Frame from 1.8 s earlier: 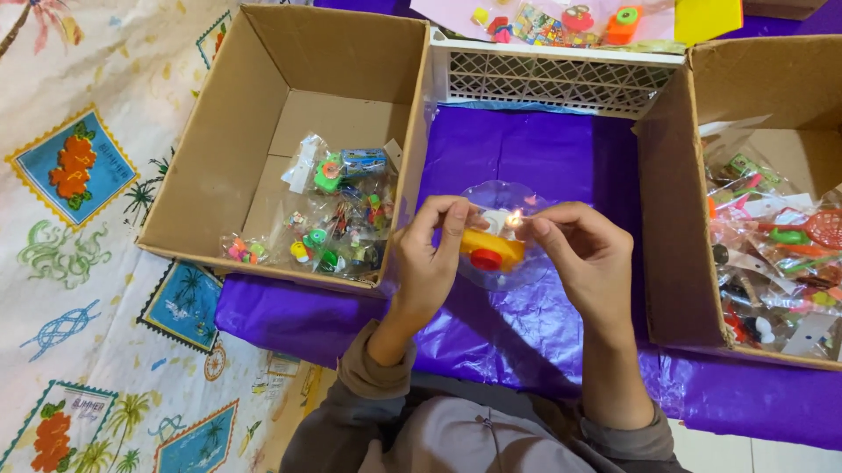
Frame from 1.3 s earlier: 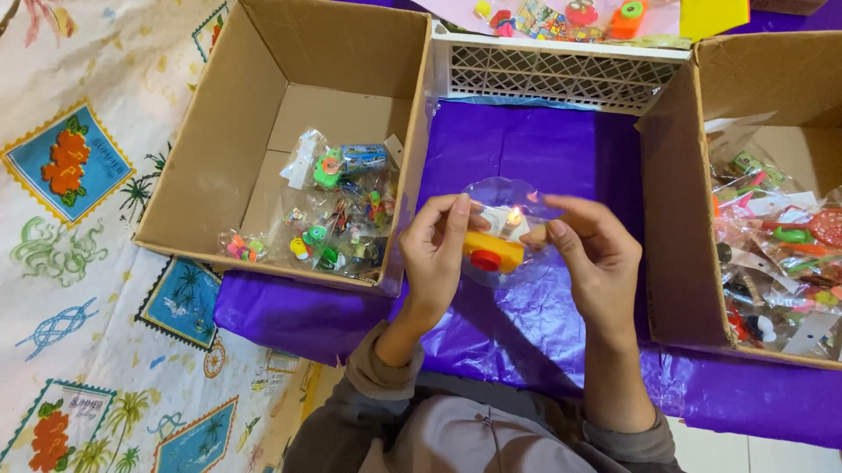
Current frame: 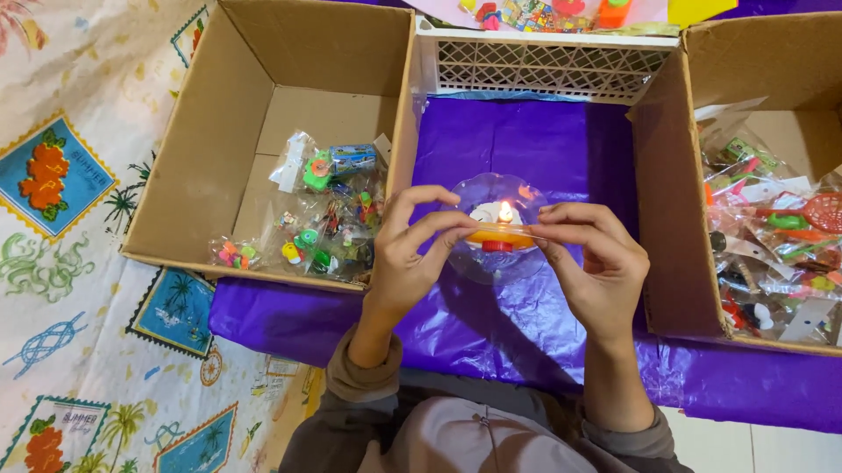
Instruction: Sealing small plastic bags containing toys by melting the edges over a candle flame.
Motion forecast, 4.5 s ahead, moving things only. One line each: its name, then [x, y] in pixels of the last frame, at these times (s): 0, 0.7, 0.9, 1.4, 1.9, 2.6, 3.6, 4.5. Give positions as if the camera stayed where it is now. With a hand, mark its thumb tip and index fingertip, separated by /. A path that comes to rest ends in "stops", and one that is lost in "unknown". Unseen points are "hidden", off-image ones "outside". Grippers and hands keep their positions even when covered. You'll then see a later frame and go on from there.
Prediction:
clear plastic bag with yellow toy camera: [499, 238] [499, 252] [494, 252] [490, 251] [480, 256] [495, 277] [502, 285] [496, 289]
left hand: [469, 224]/[474, 220] [461, 224]/[465, 218] [458, 221]/[462, 217] [458, 223]/[462, 218] [464, 258]/[469, 254] [471, 243]/[481, 243] [498, 253]/[505, 247] [499, 252]/[501, 250]
right hand: [532, 231]/[535, 228] [536, 234]/[544, 218] [532, 235]/[538, 219] [536, 237]/[541, 226] [490, 268]/[489, 269] [530, 253]/[523, 230] [514, 249]/[509, 253] [523, 254]/[510, 258]

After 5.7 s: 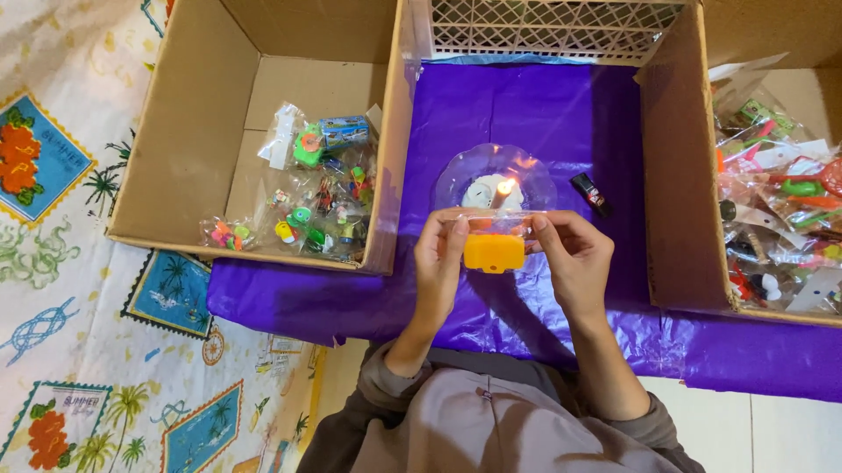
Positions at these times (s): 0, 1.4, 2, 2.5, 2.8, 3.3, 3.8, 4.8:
clear plastic bag with yellow toy camera: [495, 248] [471, 235] [472, 234] [473, 233] [474, 233] [476, 231] [482, 230] [492, 230]
left hand: [459, 217]/[469, 214] [433, 210]/[446, 209] [435, 208]/[448, 211] [436, 205]/[449, 209] [436, 205]/[449, 209] [438, 204]/[450, 209] [445, 202]/[457, 206] [456, 197]/[466, 207]
right hand: [533, 216]/[528, 218] [504, 199]/[497, 206] [505, 199]/[503, 204] [505, 199]/[502, 207] [504, 197]/[502, 205] [506, 197]/[504, 205] [515, 195]/[511, 204] [528, 196]/[523, 203]

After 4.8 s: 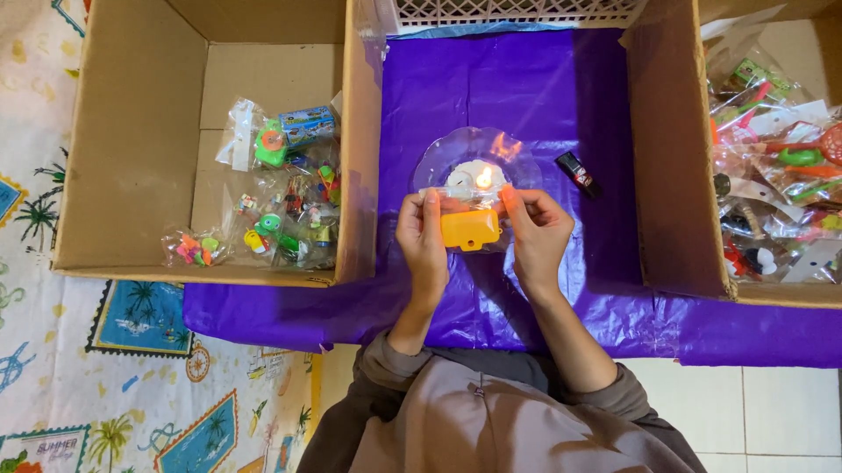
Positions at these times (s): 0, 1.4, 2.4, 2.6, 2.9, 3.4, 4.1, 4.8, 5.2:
clear plastic bag with yellow toy camera: [470, 226] [465, 229] [475, 245] [472, 244] [456, 235] [449, 232] [442, 230] [456, 232] [469, 233]
left hand: [428, 193]/[440, 202] [425, 197]/[437, 203] [449, 206]/[458, 212] [444, 206]/[454, 211] [419, 201]/[430, 207] [407, 202]/[420, 206] [401, 200]/[414, 205] [417, 199]/[429, 206] [433, 197]/[443, 203]
right hand: [506, 187]/[500, 194] [503, 191]/[499, 201] [493, 207]/[495, 210] [484, 211]/[487, 214] [493, 204]/[486, 209] [482, 198]/[478, 207] [472, 195]/[470, 206] [491, 198]/[487, 205] [507, 194]/[503, 202]

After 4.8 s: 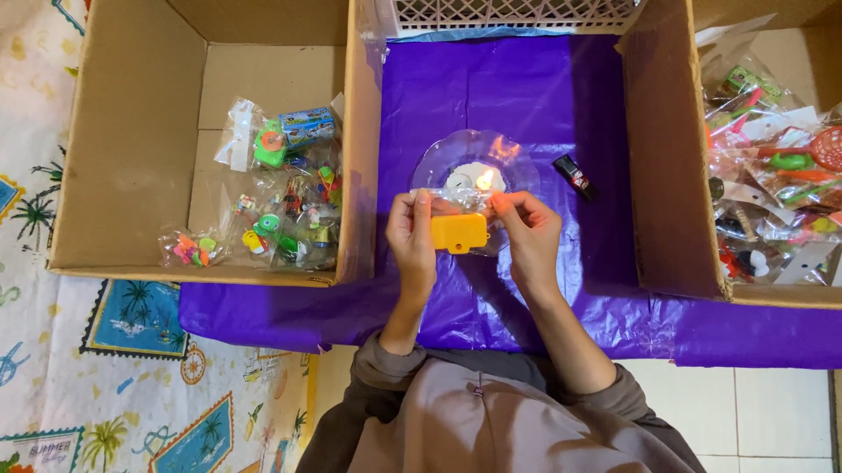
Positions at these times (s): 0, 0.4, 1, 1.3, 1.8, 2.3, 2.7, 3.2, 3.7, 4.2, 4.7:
clear plastic bag with yellow toy camera: [459, 229] [472, 230] [472, 227] [474, 225] [471, 223] [473, 223] [476, 225] [484, 225] [488, 227] [490, 231] [484, 245]
left hand: [420, 196]/[432, 203] [436, 194]/[446, 201] [436, 189]/[448, 198] [440, 185]/[450, 197] [437, 186]/[447, 193] [441, 181]/[451, 194] [444, 182]/[454, 195] [450, 182]/[457, 199] [452, 187]/[459, 202] [458, 190]/[463, 207] [473, 201]/[477, 211]
right hand: [494, 196]/[489, 203] [510, 191]/[505, 199] [505, 189]/[504, 201] [508, 185]/[506, 197] [506, 184]/[505, 195] [508, 183]/[507, 196] [514, 185]/[512, 198] [523, 187]/[519, 200] [526, 189]/[524, 203] [527, 195]/[526, 210] [502, 214]/[502, 218]

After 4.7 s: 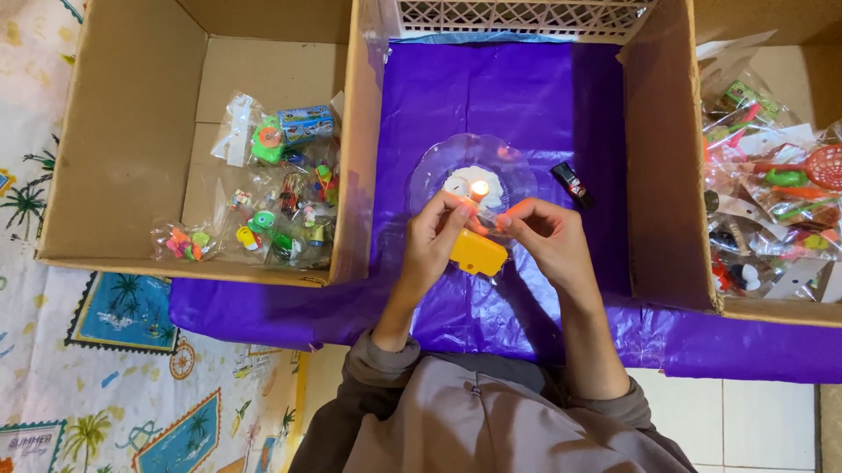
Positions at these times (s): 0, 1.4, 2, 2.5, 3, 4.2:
clear plastic bag with yellow toy camera: [479, 250] [465, 241] [470, 232] [468, 229] [475, 234] [482, 262]
left hand: [470, 205]/[474, 215] [450, 200]/[449, 200] [452, 185]/[453, 188] [451, 181]/[450, 186] [456, 184]/[455, 189] [484, 216]/[480, 219]
right hand: [498, 219]/[498, 223] [487, 218]/[488, 222] [501, 207]/[500, 217] [500, 200]/[497, 214] [505, 205]/[503, 218] [493, 224]/[492, 227]

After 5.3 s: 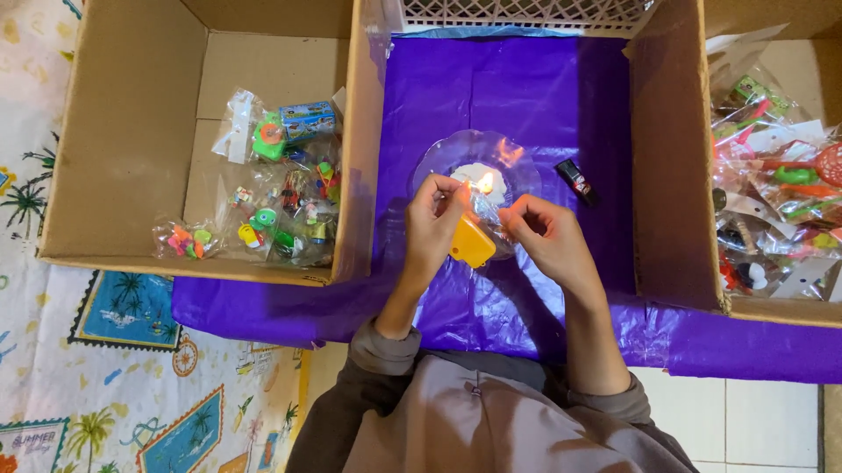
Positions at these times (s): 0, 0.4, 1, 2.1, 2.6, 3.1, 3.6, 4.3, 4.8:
clear plastic bag with yellow toy camera: [475, 238] [479, 236] [483, 242] [485, 262] [485, 271] [473, 259] [473, 242] [479, 242] [481, 254]
left hand: [462, 189]/[461, 192] [470, 186]/[468, 189] [480, 194]/[476, 195] [493, 217]/[491, 216] [496, 229]/[497, 228] [477, 214]/[477, 216] [462, 192]/[465, 197] [469, 193]/[472, 201] [477, 209]/[477, 214]
right hand: [502, 212]/[504, 228] [507, 210]/[508, 229] [510, 217]/[512, 234] [507, 224]/[503, 228] [501, 225]/[498, 227] [501, 226]/[496, 232] [499, 219]/[498, 234] [504, 216]/[503, 232] [506, 229]/[504, 240]

